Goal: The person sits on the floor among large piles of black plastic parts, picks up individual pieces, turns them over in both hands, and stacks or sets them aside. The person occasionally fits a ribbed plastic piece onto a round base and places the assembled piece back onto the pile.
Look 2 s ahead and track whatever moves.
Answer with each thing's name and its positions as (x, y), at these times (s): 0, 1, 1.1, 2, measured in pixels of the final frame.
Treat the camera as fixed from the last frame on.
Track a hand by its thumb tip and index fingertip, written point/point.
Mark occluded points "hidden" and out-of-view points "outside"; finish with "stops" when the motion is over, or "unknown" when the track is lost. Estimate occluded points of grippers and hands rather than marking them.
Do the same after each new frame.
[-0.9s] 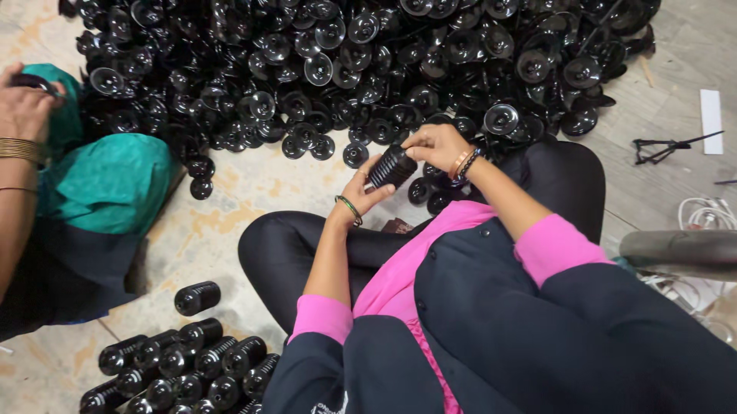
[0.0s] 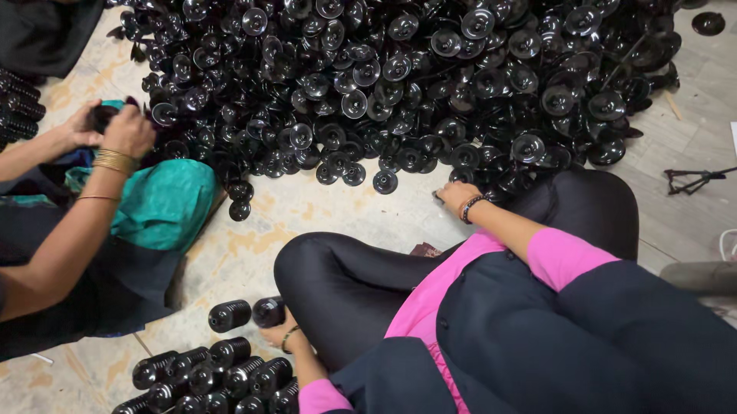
ribbed stack of black plastic discs: (268, 312) (257, 328) stops
round black plastic disc: (440, 195) (357, 206) (360, 209) (396, 201)
round black plastic disc: (386, 182) (386, 186) (383, 183) (396, 200)
left hand: (294, 307)/(275, 327) (340, 185)/(350, 185) (334, 189)/(350, 188) (409, 185)/(404, 185)
right hand: (445, 200)/(439, 196) (389, 178)/(376, 168) (378, 189)/(369, 183) (429, 186)/(427, 176)

